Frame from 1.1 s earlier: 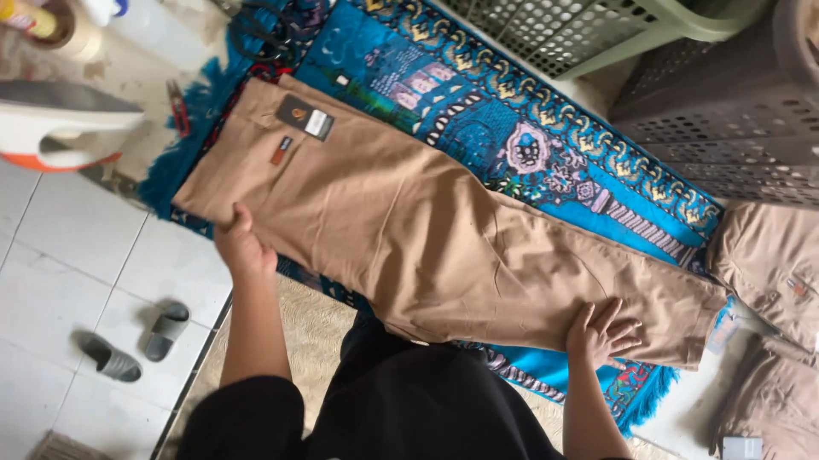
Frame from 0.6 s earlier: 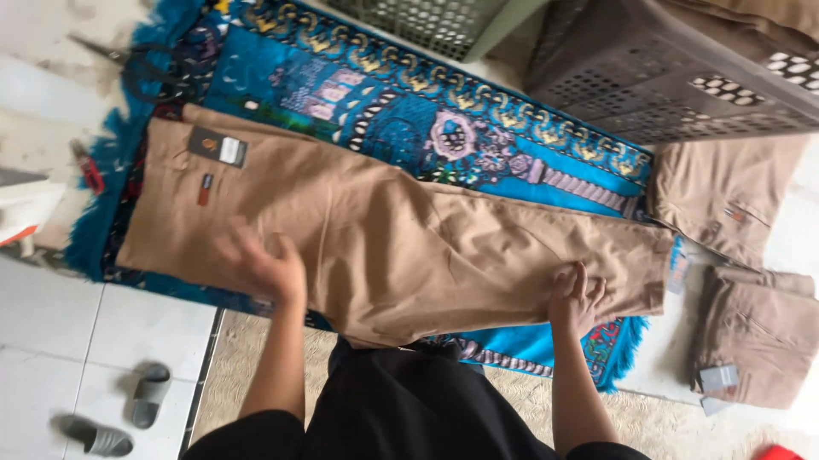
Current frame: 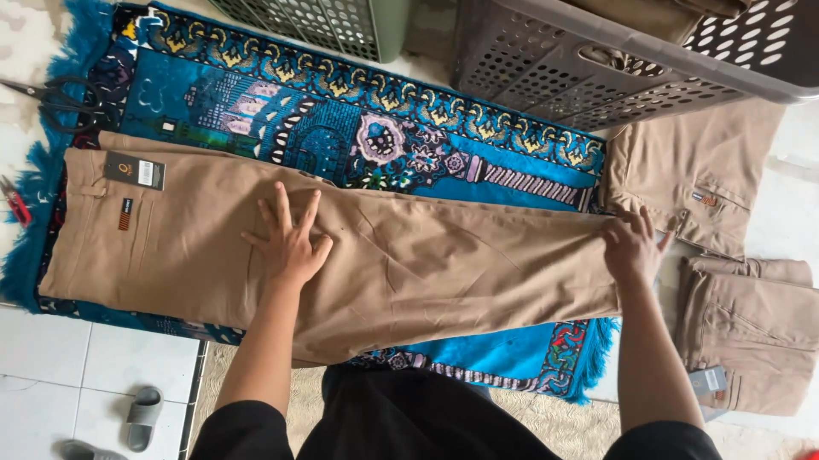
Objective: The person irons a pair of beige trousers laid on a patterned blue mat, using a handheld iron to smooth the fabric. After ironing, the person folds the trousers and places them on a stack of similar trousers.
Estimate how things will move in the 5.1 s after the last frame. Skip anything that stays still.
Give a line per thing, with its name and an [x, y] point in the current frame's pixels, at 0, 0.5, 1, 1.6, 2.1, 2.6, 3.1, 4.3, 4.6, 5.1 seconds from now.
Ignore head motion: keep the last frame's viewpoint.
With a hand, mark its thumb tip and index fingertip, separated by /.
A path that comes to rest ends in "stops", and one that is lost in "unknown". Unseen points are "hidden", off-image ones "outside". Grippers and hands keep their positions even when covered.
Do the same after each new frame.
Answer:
beige trousers with a black hang tag: [352, 262] [357, 264] [354, 266] [355, 264] [372, 267] [386, 271] [389, 268] [373, 263] stops
left hand: [323, 240]/[317, 195] [330, 205]/[330, 176] [325, 204]/[326, 192] [299, 182]/[295, 171] [261, 192]/[257, 168] [215, 173]/[196, 135] [399, 197]/[376, 193] [413, 337]/[418, 300] [419, 364]/[430, 314] [414, 355]/[439, 320]
right hand: [597, 231]/[603, 225] [604, 231]/[609, 216] [605, 228]/[605, 224] [603, 233]/[615, 223] [639, 242]/[646, 245] [647, 251]/[670, 233] [458, 213]/[473, 219] [621, 289]/[646, 279] [646, 249]/[659, 262] [653, 266]/[651, 272]

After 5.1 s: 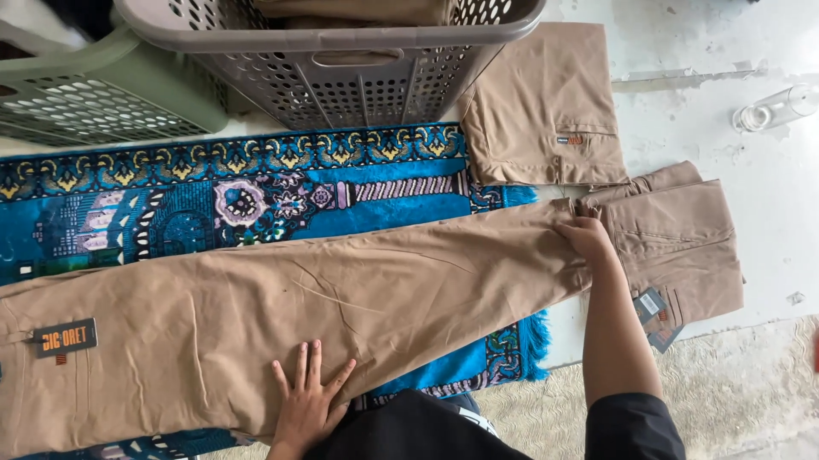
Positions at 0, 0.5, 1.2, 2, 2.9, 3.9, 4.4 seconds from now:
beige trousers with a black hang tag: [282, 326] [285, 324] [312, 326] [293, 321] [294, 322] [283, 306] [284, 314]
left hand: [349, 404]/[353, 360] [358, 401]/[363, 366] [180, 373]/[174, 364] [29, 274]/[25, 280] [16, 295]/[7, 291] [138, 241]/[139, 236] [371, 233]/[362, 239]
right hand: [554, 225]/[558, 231] [561, 209]/[573, 218] [563, 215]/[576, 221] [586, 210]/[599, 209] [589, 203]/[592, 209] [535, 223]/[556, 209] [424, 215]/[430, 222]

